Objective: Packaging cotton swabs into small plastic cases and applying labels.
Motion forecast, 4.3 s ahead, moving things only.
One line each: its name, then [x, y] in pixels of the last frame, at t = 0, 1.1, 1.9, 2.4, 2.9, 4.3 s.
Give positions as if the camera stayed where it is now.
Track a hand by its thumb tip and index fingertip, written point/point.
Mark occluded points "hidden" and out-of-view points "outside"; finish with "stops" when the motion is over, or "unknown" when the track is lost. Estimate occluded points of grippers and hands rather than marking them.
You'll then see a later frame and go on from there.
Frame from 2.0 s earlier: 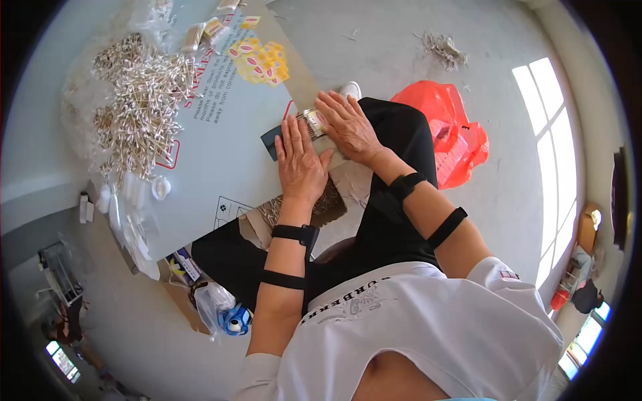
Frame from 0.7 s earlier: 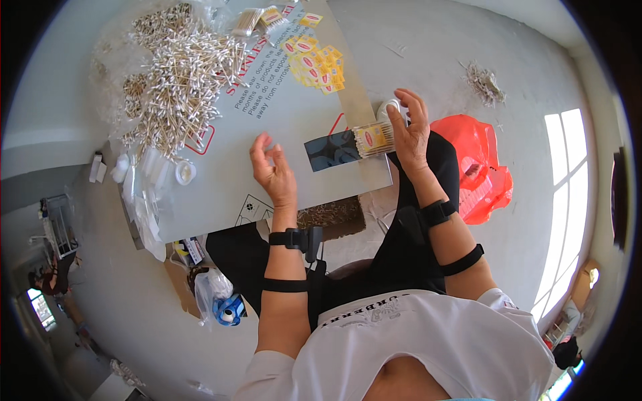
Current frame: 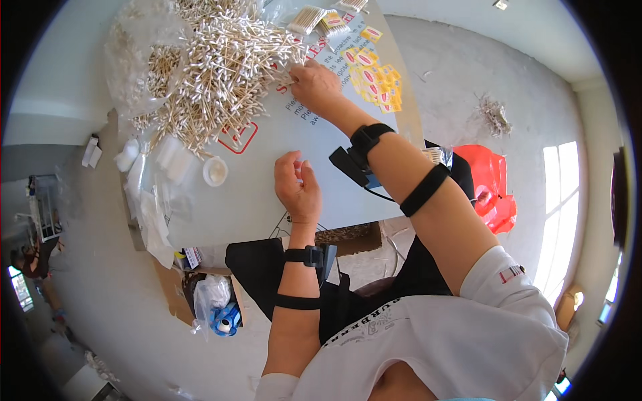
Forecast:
left hand: [306, 164]/[300, 154] [317, 173]/[311, 156] [322, 175]/[314, 158] [324, 176]/[316, 162] [321, 177]/[315, 163] [327, 175]/[317, 160]
right hand: [294, 83]/[292, 78] [338, 153]/[338, 145] [340, 132]/[341, 125] [337, 125]/[340, 120] [336, 149]/[338, 142] [350, 163]/[355, 158]

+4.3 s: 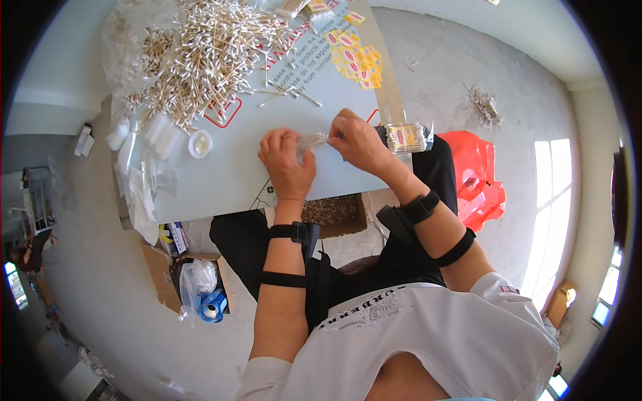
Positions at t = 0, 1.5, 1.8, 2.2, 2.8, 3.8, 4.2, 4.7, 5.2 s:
left hand: [309, 150]/[299, 135] [308, 152]/[303, 142] [310, 152]/[304, 141] [302, 150]/[291, 132] [264, 150]/[264, 140] [290, 138]/[290, 135] [292, 138]/[290, 135] [300, 124]/[285, 101] [316, 133]/[290, 106]
right hand: [331, 138]/[336, 133] [282, 89]/[288, 85] [275, 102]/[281, 91] [270, 118]/[275, 105] [286, 106]/[288, 106] [326, 151]/[327, 146] [321, 148]/[324, 138] [299, 103]/[301, 100] [301, 68]/[304, 64]

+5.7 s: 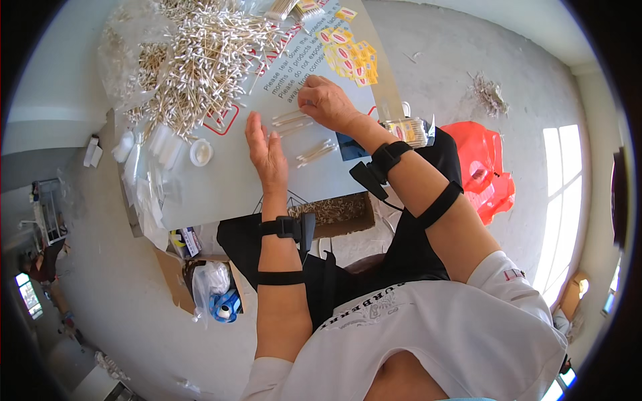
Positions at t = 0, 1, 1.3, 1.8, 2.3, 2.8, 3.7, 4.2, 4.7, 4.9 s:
bunch of wooden cotton swabs: [317, 152] [317, 152] [320, 150] [325, 148] [324, 147] [324, 151] [326, 153] stops
left hand: [272, 131]/[254, 112] [291, 135]/[287, 118] [316, 164]/[303, 135] unknown
right hand: [304, 106]/[305, 105] [329, 130]/[321, 121] [337, 153]/[336, 149] [339, 159]/[340, 152] [340, 160]/[346, 156] [345, 163]/[348, 161] [345, 144]/[339, 130] [343, 147]/[342, 144] [356, 142]/[353, 126] [351, 140]/[348, 122]

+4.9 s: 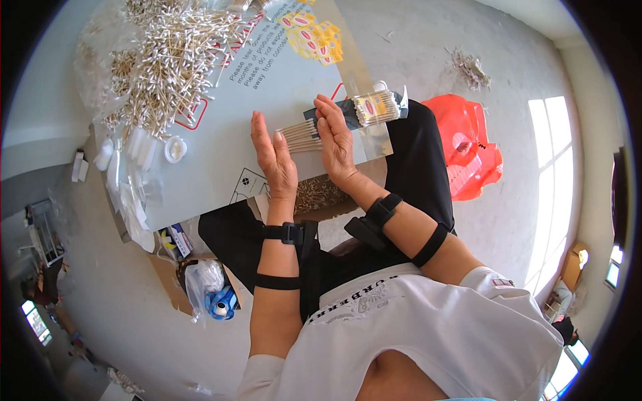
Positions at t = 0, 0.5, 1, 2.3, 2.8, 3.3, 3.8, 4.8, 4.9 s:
left hand: [289, 132]/[265, 111] [309, 148]/[282, 117] unknown
right hand: [320, 119]/[315, 102] [330, 120]/[328, 117] [321, 128]/[324, 126] [344, 173]/[348, 166] [262, 62]/[260, 58] [260, 85]/[258, 85] [309, 105]/[301, 95] [316, 149]/[318, 144] [316, 147]/[317, 140]

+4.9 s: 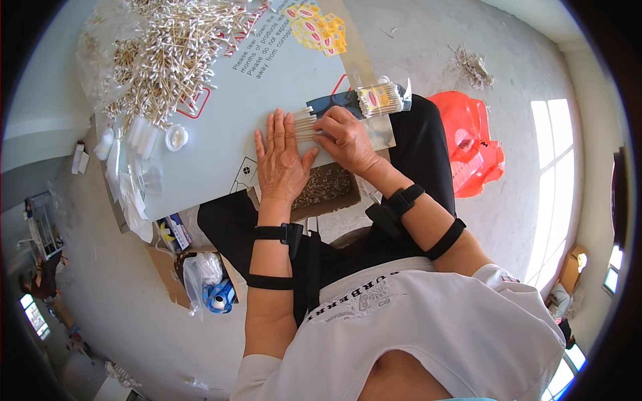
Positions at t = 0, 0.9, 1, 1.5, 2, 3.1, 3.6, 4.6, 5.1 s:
right hand: [319, 138]/[320, 130] [318, 128]/[317, 117] [319, 127]/[316, 116] [289, 78]/[293, 72] [257, 32]/[263, 31] [273, 51]/[276, 49] [266, 72]/[257, 69] [287, 99]/[291, 94] [298, 98]/[301, 95]

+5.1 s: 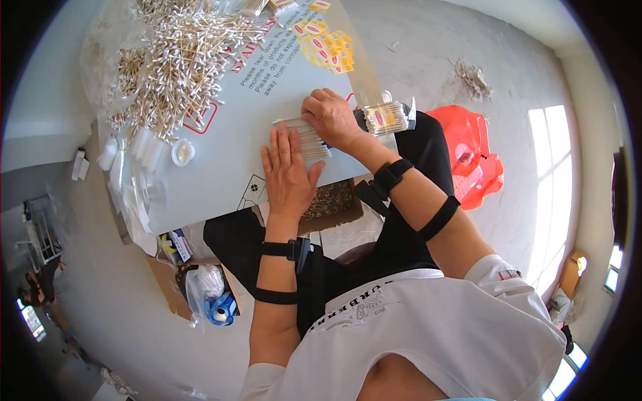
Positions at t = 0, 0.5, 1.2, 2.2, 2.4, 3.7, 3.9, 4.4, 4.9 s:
bunch of wooden cotton swabs: [308, 141] [306, 139] [306, 143] [311, 148] [311, 148] [353, 126] [358, 125] [369, 124] [376, 121]
left hand: [317, 162]/[292, 130] [293, 134]/[285, 109] [287, 131]/[281, 113] [329, 169]/[300, 134] [328, 170]/[300, 134] [373, 146]/[353, 111] [350, 124]/[331, 98] [350, 109]/[339, 91] [358, 106]/[351, 87]
right hand: [305, 116]/[308, 113] [306, 110]/[304, 109] [324, 128]/[319, 109] [318, 161]/[308, 134] [320, 160]/[309, 134] [375, 121]/[369, 101] [402, 101]/[395, 89] [396, 101]/[375, 101] [396, 99]/[373, 101]

